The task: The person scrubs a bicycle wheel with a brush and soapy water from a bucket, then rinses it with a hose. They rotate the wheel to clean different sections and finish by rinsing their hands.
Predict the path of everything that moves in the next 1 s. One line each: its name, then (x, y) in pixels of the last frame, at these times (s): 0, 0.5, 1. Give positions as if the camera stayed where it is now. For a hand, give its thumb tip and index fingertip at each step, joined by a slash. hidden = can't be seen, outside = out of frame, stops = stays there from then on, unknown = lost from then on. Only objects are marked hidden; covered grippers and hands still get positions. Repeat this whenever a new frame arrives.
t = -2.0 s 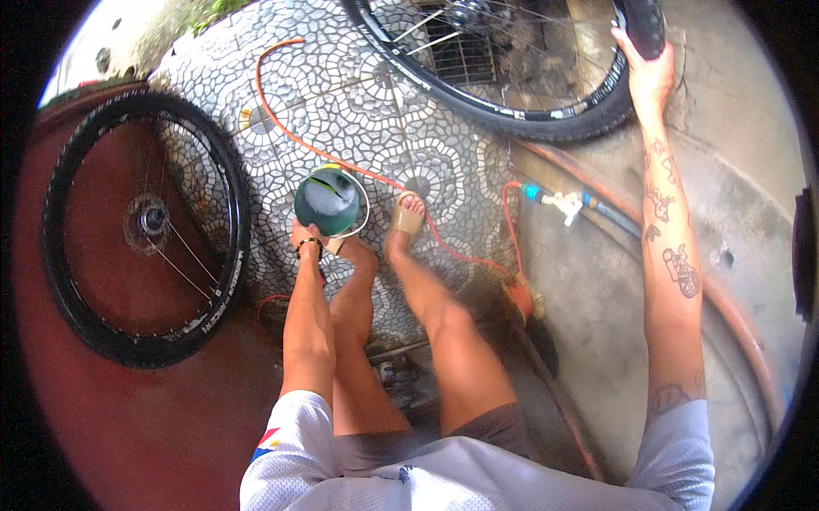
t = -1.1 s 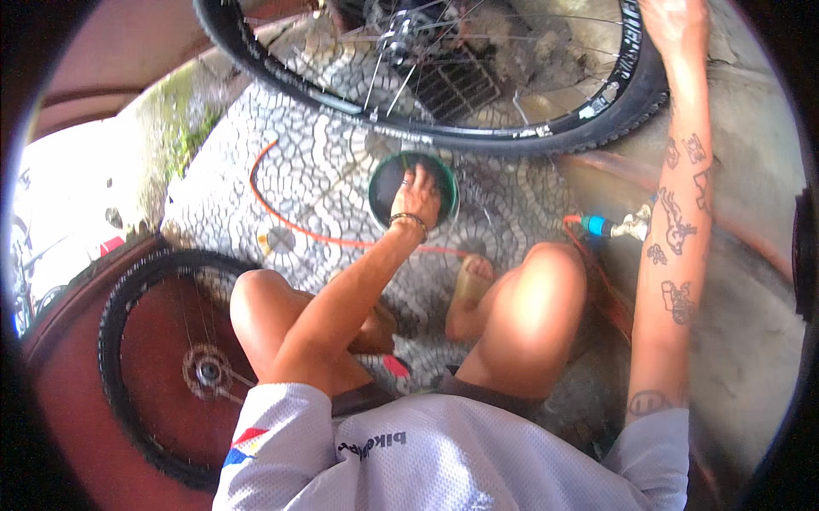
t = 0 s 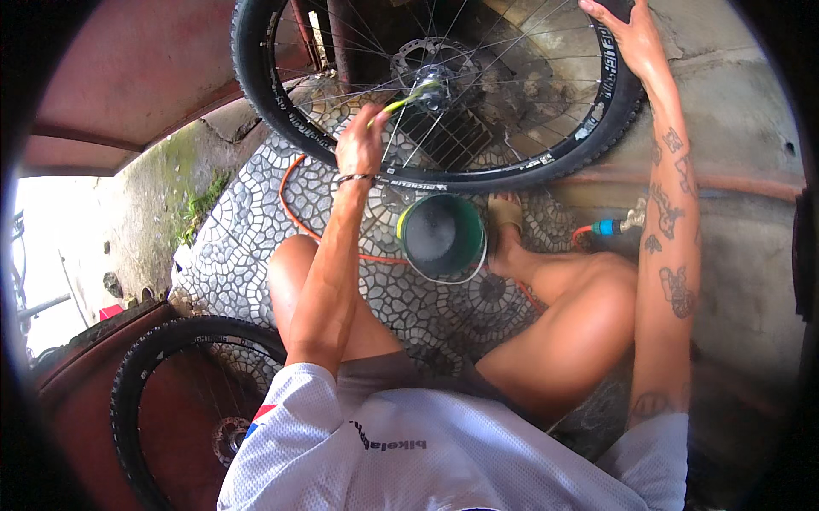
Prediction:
yellow-green toothbrush: (399, 103) (413, 105) (410, 120)
left hand: (384, 113)/(379, 110) (397, 124)/(394, 124) (408, 133)/(408, 133)

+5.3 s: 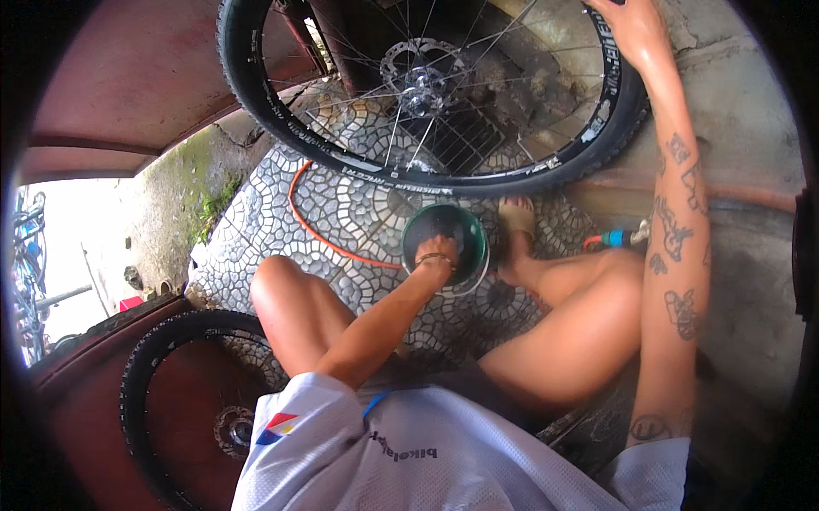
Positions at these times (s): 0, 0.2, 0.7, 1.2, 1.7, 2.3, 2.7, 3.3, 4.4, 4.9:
yellow-green toothbrush: hidden hidden (363, 141) (394, 92) (389, 91) (396, 94) (378, 104) (408, 72) hidden (323, 125)
left hand: (448, 248)/(445, 251) (424, 225)/(416, 224) (354, 152)/(358, 147) (381, 107)/(377, 104) (371, 103)/(368, 102) (375, 114)/(374, 113) (355, 122)/(351, 121) (367, 78)/(362, 71) (366, 231)/(364, 229) (320, 127)/(325, 115)

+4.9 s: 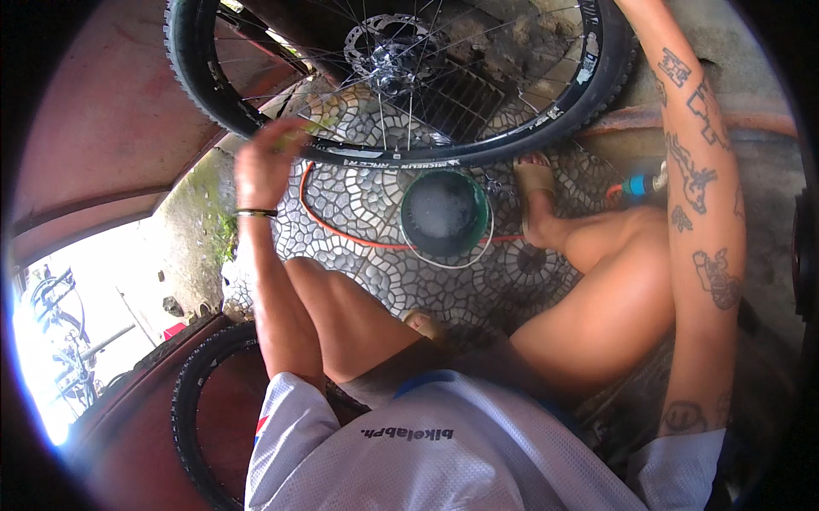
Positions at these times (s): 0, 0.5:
yellow-green toothbrush: (305, 132) (357, 39)
left hand: (302, 135)/(305, 122) (334, 36)/(334, 25)

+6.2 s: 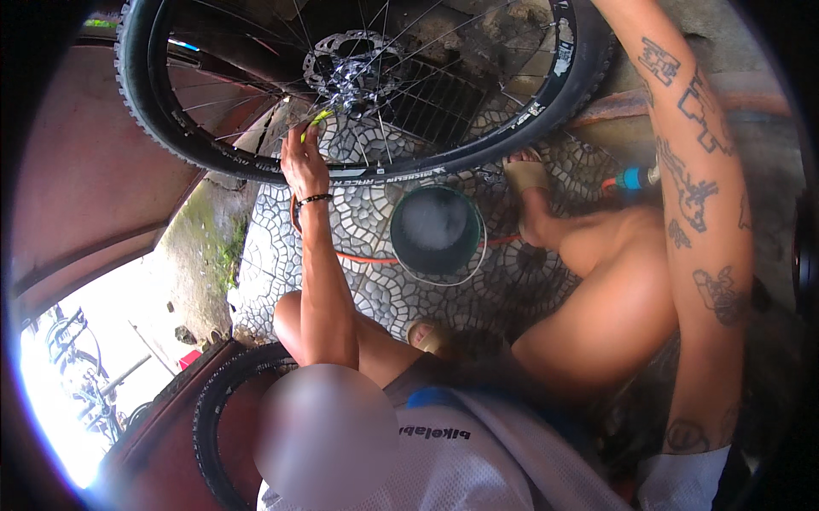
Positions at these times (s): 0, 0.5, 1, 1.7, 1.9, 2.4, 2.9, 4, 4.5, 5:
black bicycle wheel with disc rotor: hidden (342, 86) (358, 82) (387, 59) (389, 57) (380, 67) (365, 80) (361, 83) (370, 81) (337, 99)
yellow-green toothbrush: (319, 119) (333, 128) (314, 141) (444, 195) (442, 183) (403, 93) (394, 93) (343, 105) (347, 98) (285, 182)
left hand: (315, 124)/(310, 122) (329, 126)/(323, 124) (318, 160)/(317, 164) (446, 212)/(447, 226) (451, 207)/(451, 221) (423, 113)/(415, 106) (418, 112)/(420, 107) (334, 125)/(338, 116) (337, 119)/(338, 113) (283, 213)/(282, 207)

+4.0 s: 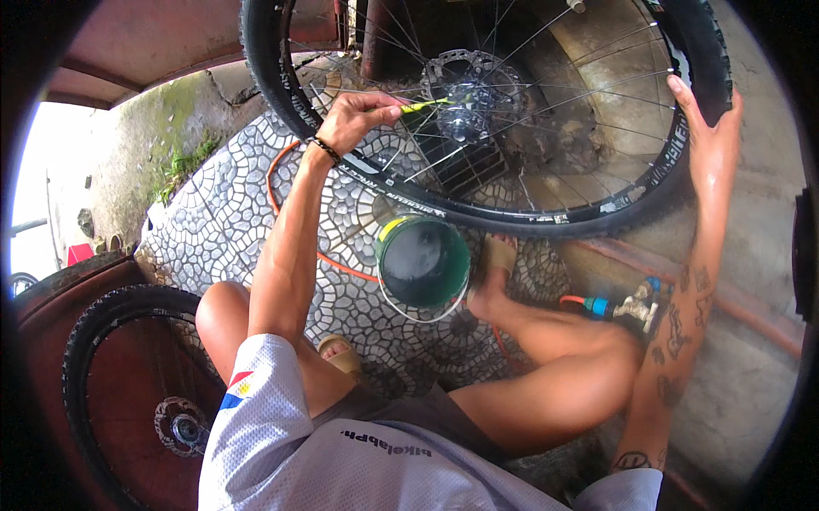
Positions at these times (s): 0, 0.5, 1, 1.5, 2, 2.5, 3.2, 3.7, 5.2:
black bicycle wheel with disc rotor: (467, 107) (469, 109) (459, 110) (431, 139) (435, 215) (475, 221) (493, 226) (470, 167) (502, 186)
yellow-green toothbrush: (420, 106) (426, 103) (319, 136) (313, 141) (306, 148) (353, 149) (366, 146) (223, 164) (283, 172)
left hand: (400, 117)/(405, 111) (404, 113)/(405, 108) (297, 166)/(294, 158) (444, 257)/(438, 255) (288, 141)/(307, 143) (343, 137)/(359, 143) (352, 150)/(355, 138) (222, 141)/(238, 142) (326, 182)/(329, 187)
right hand: (670, 77)/(708, 79) (671, 78)/(710, 80) (675, 78)/(712, 64) (697, 104)/(719, 62) unknown

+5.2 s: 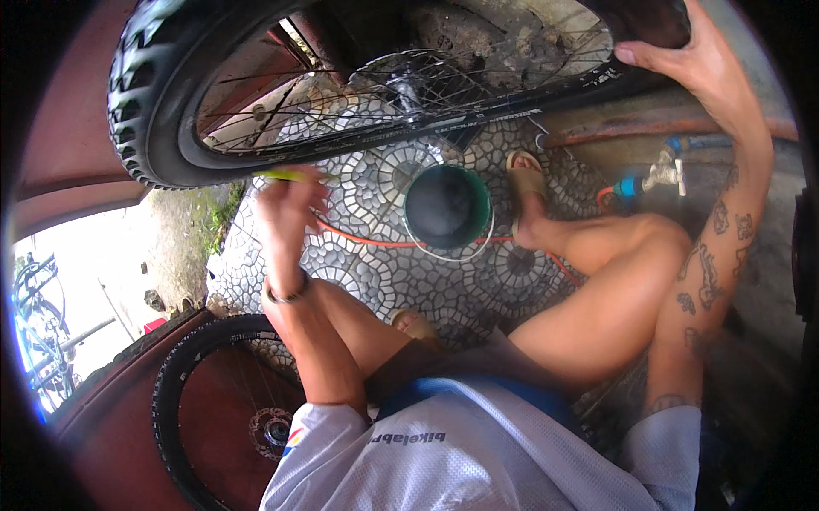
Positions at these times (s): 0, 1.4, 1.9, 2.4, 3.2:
black bicycle wheel with disc rotor: (406, 93) hidden hidden hidden (366, 112)
yellow-green toothbrush: (289, 175) (348, 130) (341, 123) (274, 147) (274, 163)
left hand: (324, 167)/(331, 172) (341, 125)/(353, 130) (348, 123)/(350, 112) (263, 154)/(267, 144) (268, 167)/(274, 159)

